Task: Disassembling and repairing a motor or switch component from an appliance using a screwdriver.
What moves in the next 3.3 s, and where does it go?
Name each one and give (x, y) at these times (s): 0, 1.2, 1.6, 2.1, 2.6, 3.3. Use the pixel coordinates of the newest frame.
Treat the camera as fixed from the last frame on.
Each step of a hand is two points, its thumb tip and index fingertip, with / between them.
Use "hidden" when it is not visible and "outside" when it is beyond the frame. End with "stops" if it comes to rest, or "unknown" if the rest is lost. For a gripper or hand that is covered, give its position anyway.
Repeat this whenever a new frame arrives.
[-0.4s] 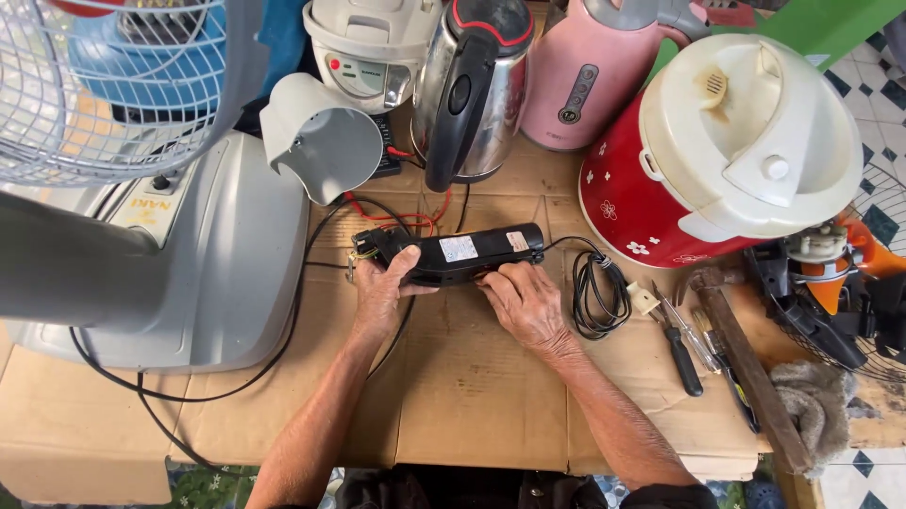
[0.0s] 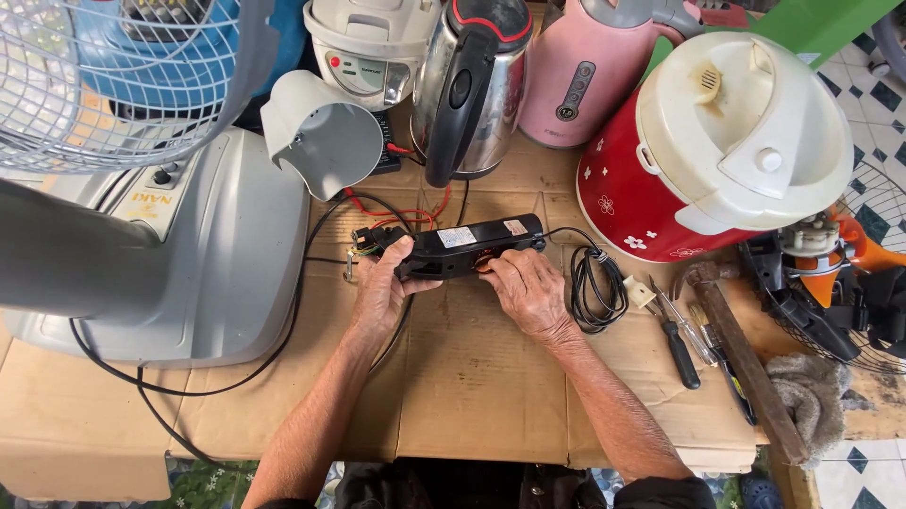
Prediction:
left hand: (408, 236)/(412, 243) (391, 235)/(387, 231) (395, 234)/(388, 233) (405, 238)/(389, 229) (406, 240)/(385, 221) (385, 244)/(383, 220)
right hand: (481, 268)/(492, 259) (475, 264)/(490, 264) (474, 260)/(497, 271) (499, 255)/(507, 282) (495, 252)/(495, 270) (535, 280)/(535, 250)

